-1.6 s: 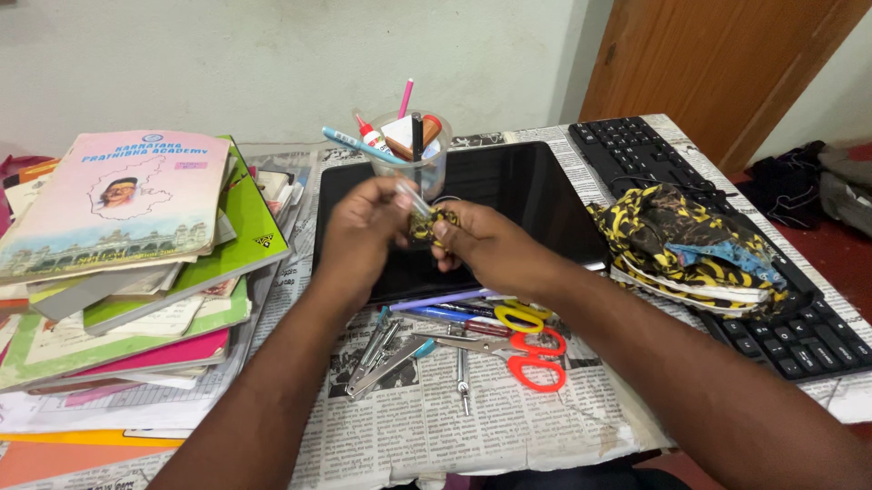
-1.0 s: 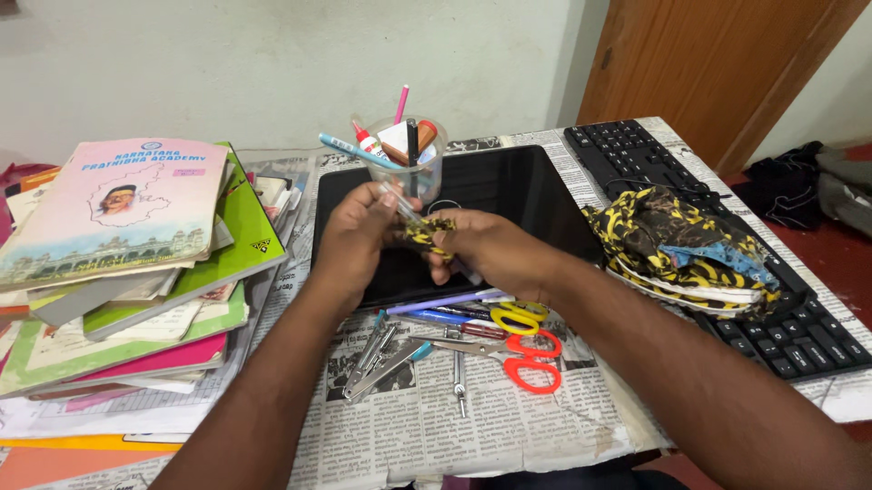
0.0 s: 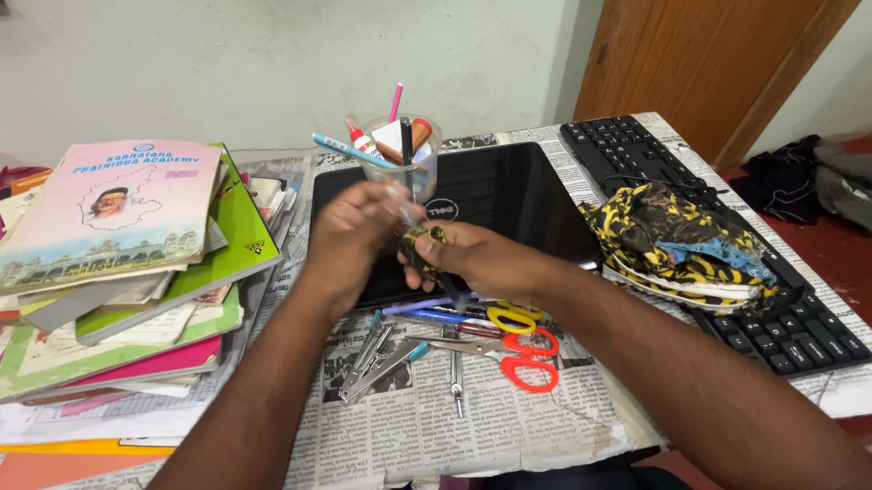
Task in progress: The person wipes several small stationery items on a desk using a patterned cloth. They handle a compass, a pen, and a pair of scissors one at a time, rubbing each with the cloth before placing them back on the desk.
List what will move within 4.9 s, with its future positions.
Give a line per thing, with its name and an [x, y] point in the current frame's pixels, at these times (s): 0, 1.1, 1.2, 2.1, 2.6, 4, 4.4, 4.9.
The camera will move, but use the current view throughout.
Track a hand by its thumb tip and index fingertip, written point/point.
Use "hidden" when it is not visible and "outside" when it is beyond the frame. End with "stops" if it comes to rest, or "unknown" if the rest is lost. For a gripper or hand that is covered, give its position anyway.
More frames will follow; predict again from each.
black pen with clear cap: [431, 253] [437, 247] [413, 224] [431, 235] [426, 232] [423, 250] [431, 240] [427, 234]
small yellow and black patterned cloth: [421, 246] [426, 232] [427, 236] [431, 232] [426, 234] [430, 231] stops
left hand: [395, 198]/[407, 198] [397, 195]/[403, 197] [373, 181]/[383, 180] [410, 208]/[423, 199] [403, 204]/[417, 197] [403, 208]/[421, 218] [416, 213]/[425, 214] [414, 212]/[420, 207]
right hand: [417, 238]/[404, 263] [420, 231]/[417, 251] [416, 247]/[419, 261] [421, 231]/[413, 250] [419, 231]/[421, 256] [417, 225]/[425, 226] [442, 227]/[439, 219] [412, 246]/[441, 218]

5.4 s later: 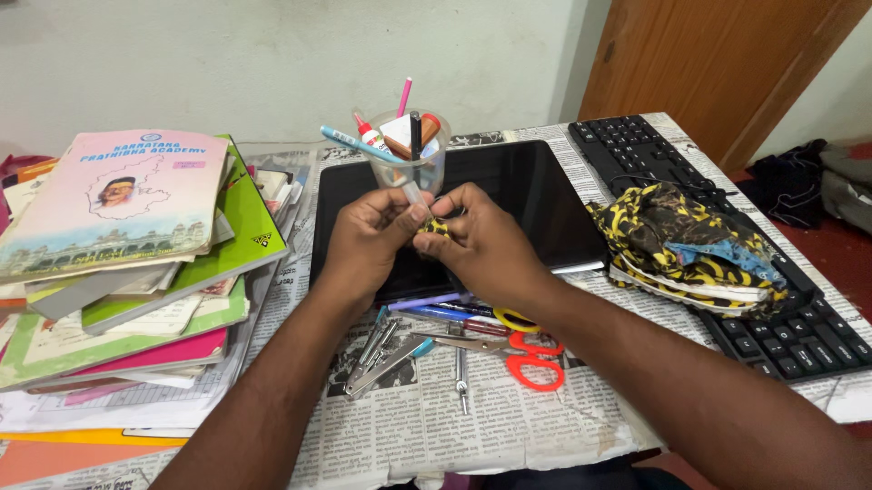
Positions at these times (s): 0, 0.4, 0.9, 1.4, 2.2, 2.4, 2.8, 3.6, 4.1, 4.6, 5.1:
black pen with clear cap: [436, 234] [403, 213] [394, 210] [395, 206] [434, 234] [396, 204] [433, 233] [330, 146] [392, 146] [386, 151] [386, 151]
small yellow and black patterned cloth: [435, 227] [422, 241] [419, 246] [424, 243] [427, 234] [425, 241] [429, 233] [438, 219] [436, 223] [490, 182] [483, 186]
left hand: [421, 209]/[428, 203] [379, 182]/[397, 176] [366, 177]/[387, 175] [368, 172]/[384, 168] [421, 202]/[435, 200] [367, 167]/[381, 173] [405, 187]/[414, 187] [307, 139]/[299, 121] [381, 137]/[372, 88] [480, 289]/[463, 261] [517, 358]/[518, 328]
right hand: [420, 241]/[440, 217] [420, 243]/[428, 233] [419, 241]/[426, 235] [423, 242]/[427, 230] [426, 223]/[435, 221] [427, 233]/[433, 229] [433, 223]/[439, 222] [441, 209]/[447, 205] [437, 214]/[444, 208] [489, 168]/[500, 167] [484, 176]/[495, 171]

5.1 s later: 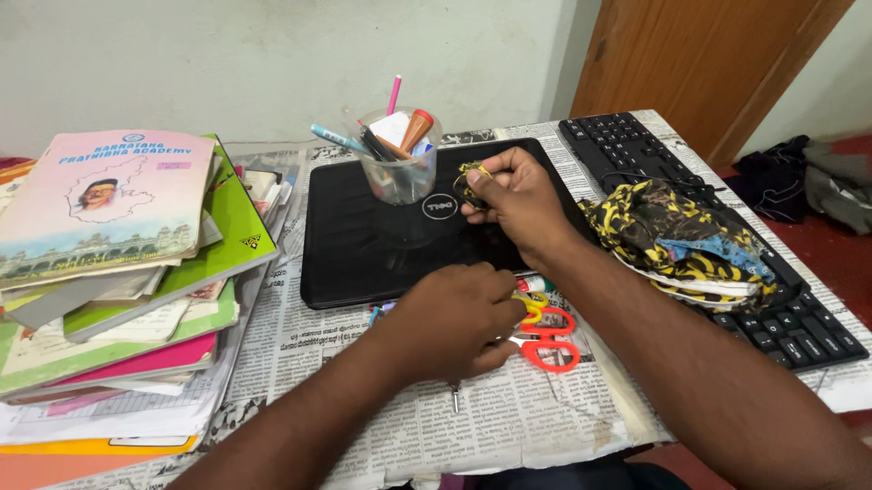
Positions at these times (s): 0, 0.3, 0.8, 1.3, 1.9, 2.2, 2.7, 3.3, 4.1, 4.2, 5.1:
small yellow and black patterned cloth: [473, 184] [472, 182] [473, 181] [404, 261] [413, 224] [410, 236] [421, 220] [426, 215] [421, 209] [425, 216] [434, 206]
yellow-handled scissors: [525, 309] [507, 314] [487, 252] [411, 226] [407, 230] [412, 224] [411, 220] [410, 225] [415, 223] stops
left hand: [509, 353]/[509, 323] [513, 333]/[510, 315] [462, 248]/[460, 253] [388, 196]/[402, 208] [400, 201]/[416, 192] [392, 199]/[423, 186] [395, 200]/[432, 178] [410, 201]/[435, 191] [414, 208]/[422, 182] [411, 206]/[418, 180] [402, 207]/[406, 160]
right hand: [473, 174]/[485, 168] [475, 171]/[485, 168] [478, 168]/[487, 167] [416, 265]/[412, 254] [421, 232]/[418, 221] [413, 254]/[410, 232] [421, 224]/[420, 207] [422, 222]/[434, 196] [426, 219]/[427, 209] [431, 215]/[432, 210] [435, 216]/[431, 192]

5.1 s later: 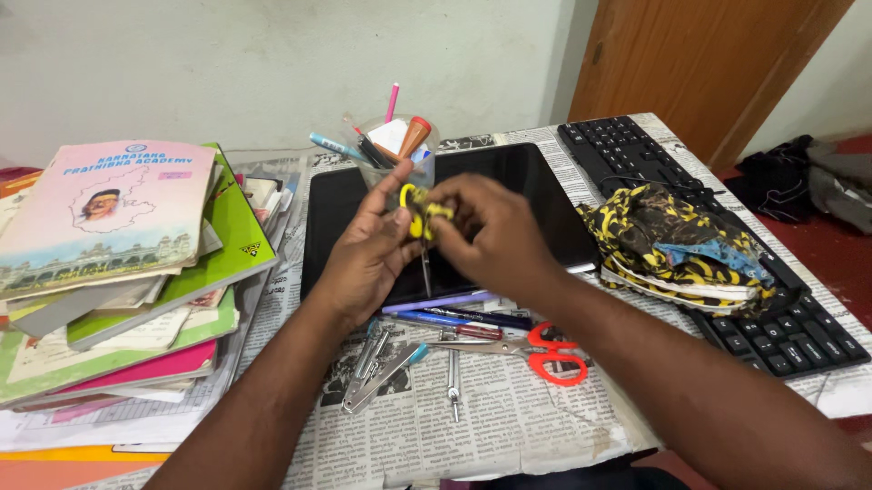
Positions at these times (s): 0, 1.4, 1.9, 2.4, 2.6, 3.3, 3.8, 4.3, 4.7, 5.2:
small yellow and black patterned cloth: [435, 212] [396, 272] [391, 301] [422, 240] [421, 239] [417, 234] [426, 228] [439, 208] stops
yellow-handled scissors: [421, 231] [407, 228] [401, 225] [410, 244] [409, 241] [405, 245] [423, 232] [430, 242] [420, 235] [423, 241]
left hand: [403, 213]/[407, 166] [381, 200]/[410, 177] [404, 208]/[396, 183] [395, 207]/[424, 192] [392, 207]/[413, 205] [380, 205]/[420, 194] [405, 210]/[426, 183] [419, 218]/[436, 203] [402, 202]/[428, 198] [411, 208]/[435, 214]
right hand: [436, 222]/[432, 198] [409, 287]/[403, 274] [419, 307]/[413, 301] [428, 243]/[421, 225] [411, 303]/[399, 290] [421, 240]/[413, 217] [423, 240]/[425, 220] [439, 213]/[444, 191] [431, 233]/[421, 206] [437, 215]/[439, 193]

